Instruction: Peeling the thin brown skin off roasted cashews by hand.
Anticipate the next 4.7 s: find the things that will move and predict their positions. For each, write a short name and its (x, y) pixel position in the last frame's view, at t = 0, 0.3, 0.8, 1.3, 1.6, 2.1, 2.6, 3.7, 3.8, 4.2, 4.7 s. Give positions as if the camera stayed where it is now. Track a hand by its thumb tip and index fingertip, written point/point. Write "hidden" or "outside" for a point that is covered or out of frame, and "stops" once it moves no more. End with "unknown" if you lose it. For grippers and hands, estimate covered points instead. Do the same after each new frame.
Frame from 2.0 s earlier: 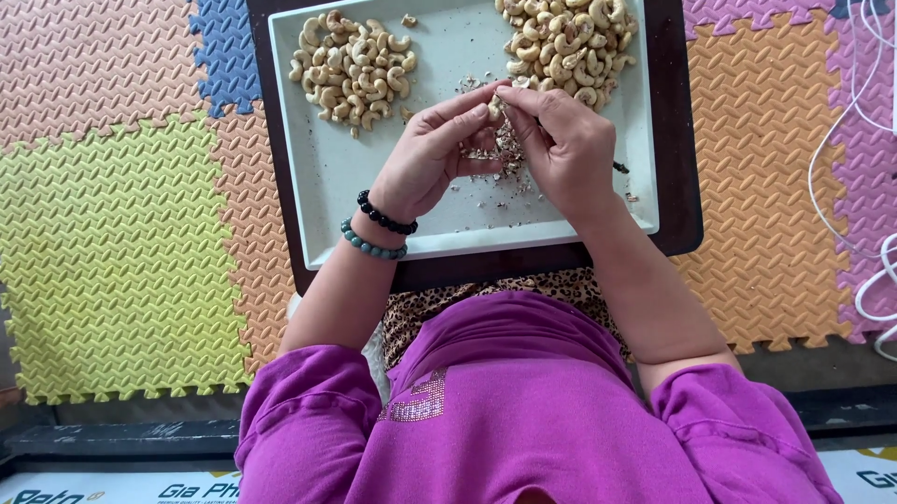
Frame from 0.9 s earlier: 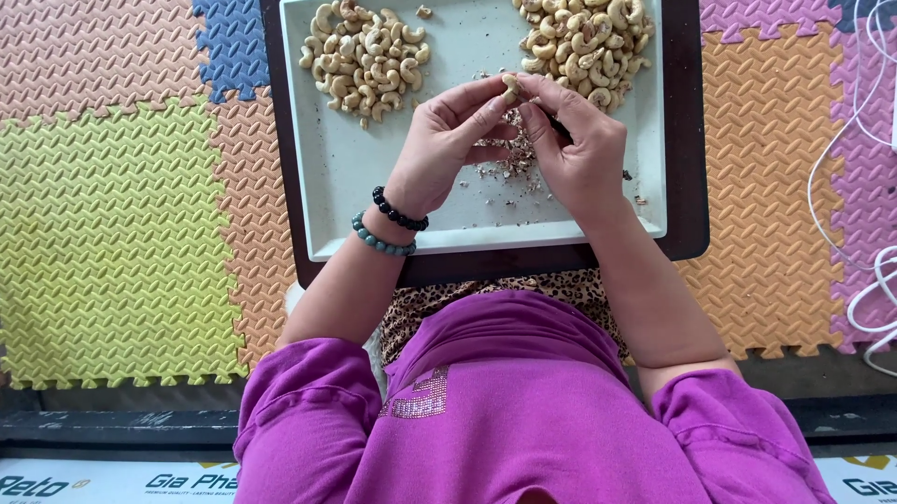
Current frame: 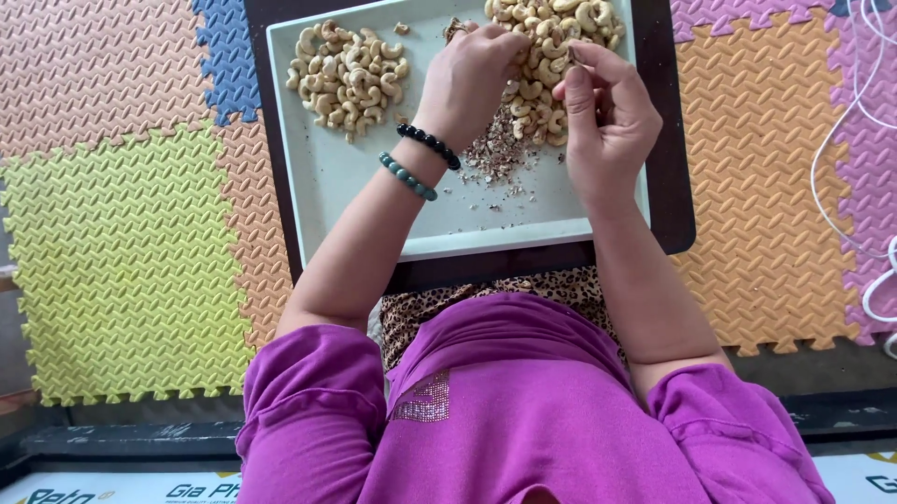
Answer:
small black peeling knife: (600, 101) (579, 112) (554, 117) (554, 116) (551, 116) (554, 117) (549, 121) (559, 118) (563, 117) (554, 126) (568, 118)
roasted cashew: hidden (502, 50) (500, 80) (492, 77) (493, 82) (494, 82) (490, 77) (490, 80) (491, 80) (490, 81) (490, 87)
left hand: (509, 61)/(525, 43) (502, 72)/(504, 35) (502, 99)/(498, 68) (496, 101)/(493, 59) (497, 98)/(493, 73) (498, 99)/(494, 75) (479, 89)/(486, 62) (489, 106)/(490, 67) (484, 101)/(490, 69) (484, 106)/(487, 63) (477, 100)/(491, 81)
right hand: (566, 74)/(572, 53) (537, 81)/(542, 47) (510, 96)/(511, 68) (512, 96)/(508, 68) (511, 96)/(505, 70) (511, 93)/(505, 69) (505, 107)/(500, 73) (504, 98)/(498, 77) (510, 99)/(497, 76) (507, 111)/(505, 72) (507, 104)/(498, 79)

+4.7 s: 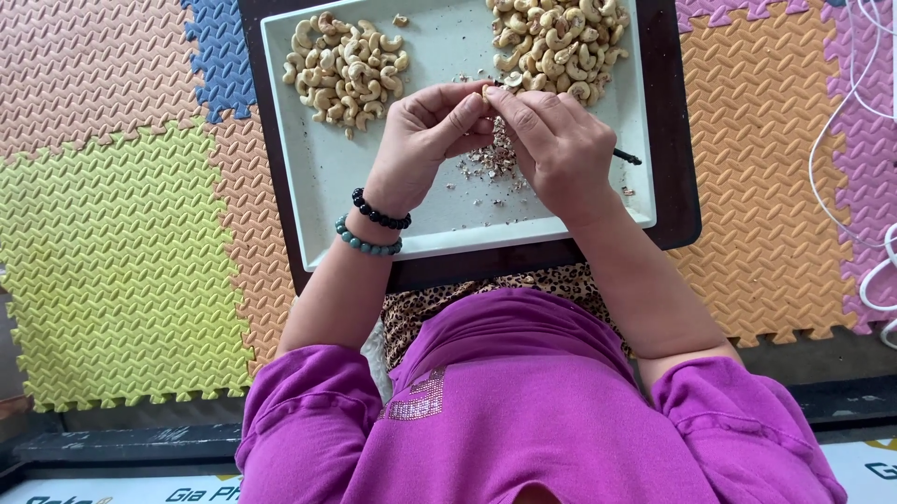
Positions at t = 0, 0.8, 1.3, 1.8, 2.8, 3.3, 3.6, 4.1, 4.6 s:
small black peeling knife: (563, 126) (549, 127) (552, 126) (545, 132) (551, 120) (553, 121) (554, 123) (553, 128) (547, 133)
roasted cashew: hidden hidden hidden hidden (497, 75) (497, 79) (484, 82) (478, 93) (484, 98)
left hand: (472, 108)/(486, 89) (494, 123)/(481, 83) (498, 131)/(495, 98) (485, 5)/outside (484, 93)/(490, 60) (490, 106)/(493, 63) (474, 87)/(485, 67) (476, 90)/(485, 75) (477, 94)/(488, 78)
right hand: (502, 112)/(494, 87) (508, 104)/(504, 75) (509, 103)/(506, 83) (489, 125)/(483, 112) (507, 96)/(506, 65) (506, 101)/(507, 68) (509, 101)/(501, 76) (502, 116)/(489, 89) (501, 120)/(490, 92)

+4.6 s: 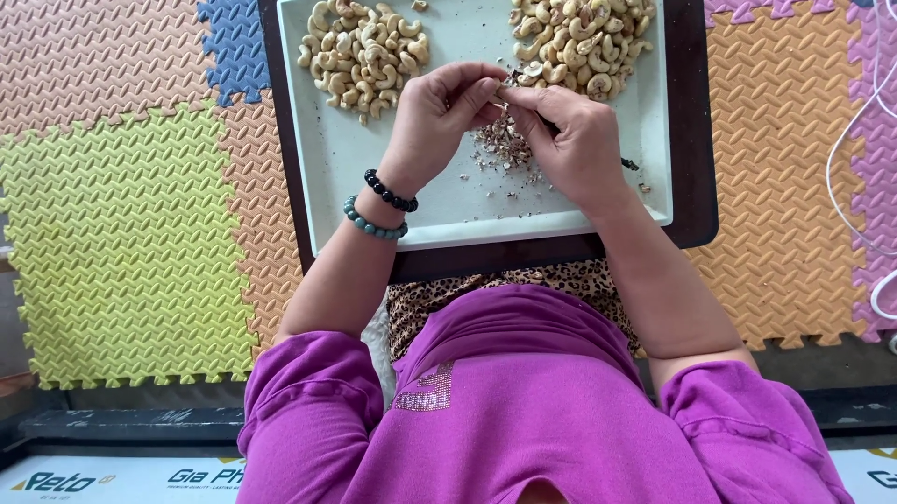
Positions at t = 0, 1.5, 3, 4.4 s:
small black peeling knife: (561, 130) (561, 123) (585, 118) (567, 117)
roasted cashew: (498, 94) (501, 76) (506, 88) (504, 89)
left hand: (490, 89)/(502, 74) (496, 99)/(498, 50) (497, 105)/(504, 76) (503, 112)/(506, 72)
right hand: (514, 116)/(504, 88) (506, 107)/(519, 60) (521, 92)/(517, 66) (512, 107)/(514, 71)

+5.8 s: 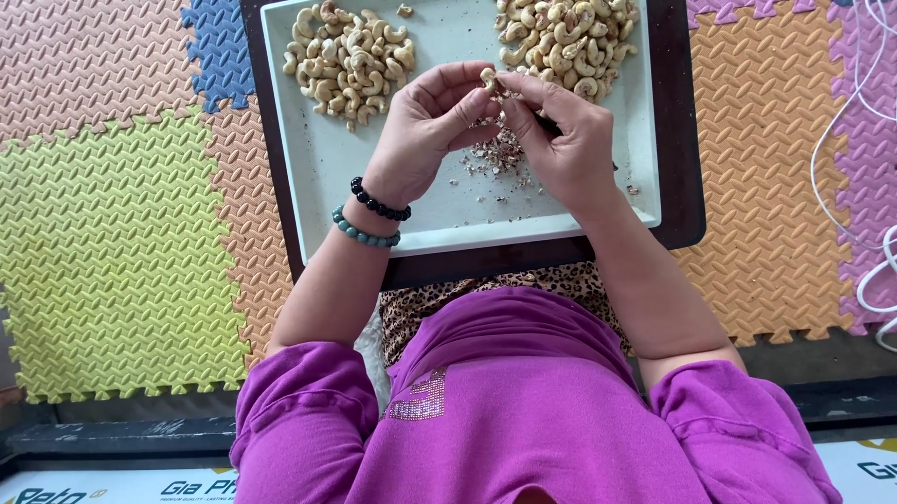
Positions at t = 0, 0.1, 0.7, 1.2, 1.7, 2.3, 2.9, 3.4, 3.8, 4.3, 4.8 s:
right hand: (501, 109)/(504, 76) (502, 106)/(503, 77) (506, 105)/(509, 70) (507, 108)/(504, 80) (509, 94)/(501, 80) (504, 99)/(496, 79) (501, 102)/(497, 76) (506, 96)/(503, 74) (506, 94)/(503, 76) (509, 92)/(501, 76) (506, 101)/(505, 75)

